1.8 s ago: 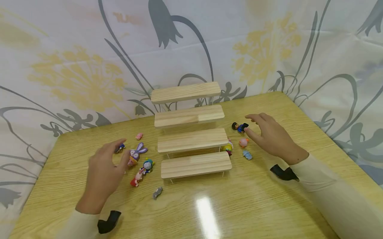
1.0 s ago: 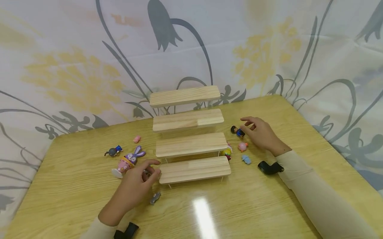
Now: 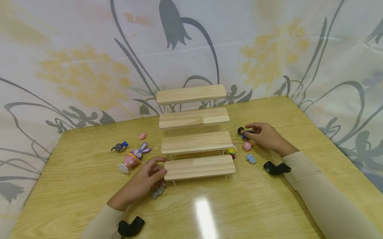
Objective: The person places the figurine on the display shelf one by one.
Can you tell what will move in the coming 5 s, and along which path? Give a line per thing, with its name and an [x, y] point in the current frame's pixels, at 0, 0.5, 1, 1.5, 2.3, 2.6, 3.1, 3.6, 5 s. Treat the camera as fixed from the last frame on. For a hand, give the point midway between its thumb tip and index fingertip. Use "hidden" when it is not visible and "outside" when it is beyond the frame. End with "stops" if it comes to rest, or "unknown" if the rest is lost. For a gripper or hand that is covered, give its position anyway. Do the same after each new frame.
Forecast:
toy man with black cap and blue shirt: [244, 133] [247, 132] [249, 131] [245, 131] [234, 119] [215, 119] [185, 117] [174, 117] [169, 117]
right hand: [245, 131] [245, 133] [247, 131] [244, 127] [236, 114] [217, 114] [188, 113] [176, 113] [190, 113]

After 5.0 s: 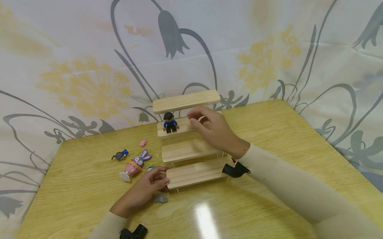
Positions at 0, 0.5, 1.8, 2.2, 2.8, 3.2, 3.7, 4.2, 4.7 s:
pink bear figurine with red hat: [232, 155] [232, 155] [232, 155] [232, 155] [234, 155] [233, 153] [234, 149] [234, 144] [235, 136]
right hand: [190, 118] [224, 124] [229, 144] [227, 149] [227, 150] [228, 150] [229, 146] [229, 142] [231, 134]

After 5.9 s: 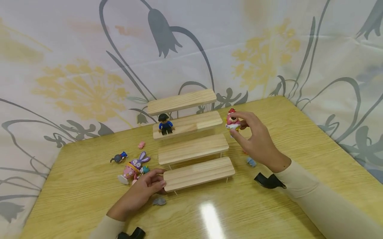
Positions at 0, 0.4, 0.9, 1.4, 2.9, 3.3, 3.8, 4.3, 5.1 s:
pink bear figurine with red hat: [233, 120] [227, 121] [219, 116] [206, 112] [184, 115] stops
right hand: [232, 124] [227, 124] [220, 121] [206, 117] [184, 119] [185, 120] [212, 116] [234, 120] [247, 137]

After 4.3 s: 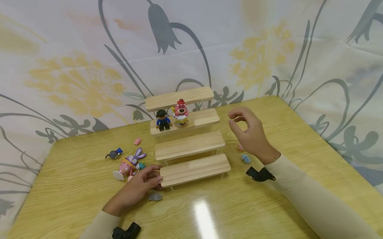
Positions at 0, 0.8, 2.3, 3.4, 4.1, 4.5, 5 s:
round pink chick figurine: [241, 147] [241, 147] [240, 146] [235, 145] [236, 136] [236, 133] [229, 124]
right hand: [230, 118] [242, 135] [239, 147] [233, 145] [234, 136] [234, 132] [227, 123]

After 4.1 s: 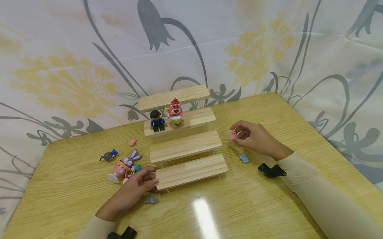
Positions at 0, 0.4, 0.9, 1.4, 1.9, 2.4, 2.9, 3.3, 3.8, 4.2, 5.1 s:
round pink chick figurine: [233, 135] [233, 133] [225, 124] [209, 116] [196, 116] stops
right hand: [231, 135] [232, 131] [224, 122] [207, 115] [194, 113] [193, 113] [192, 112] [195, 112] [212, 122] [226, 134] [240, 151]

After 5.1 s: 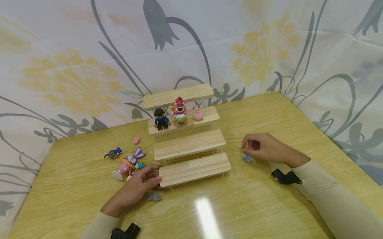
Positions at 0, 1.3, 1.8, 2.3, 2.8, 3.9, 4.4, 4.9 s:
small light blue figurine: [247, 158] [246, 157] [246, 157] [246, 152] [243, 144] [221, 114] [214, 111] [212, 110]
right hand: [243, 151] [244, 159] [244, 159] [244, 152] [241, 146] [221, 115] [213, 112] [212, 112]

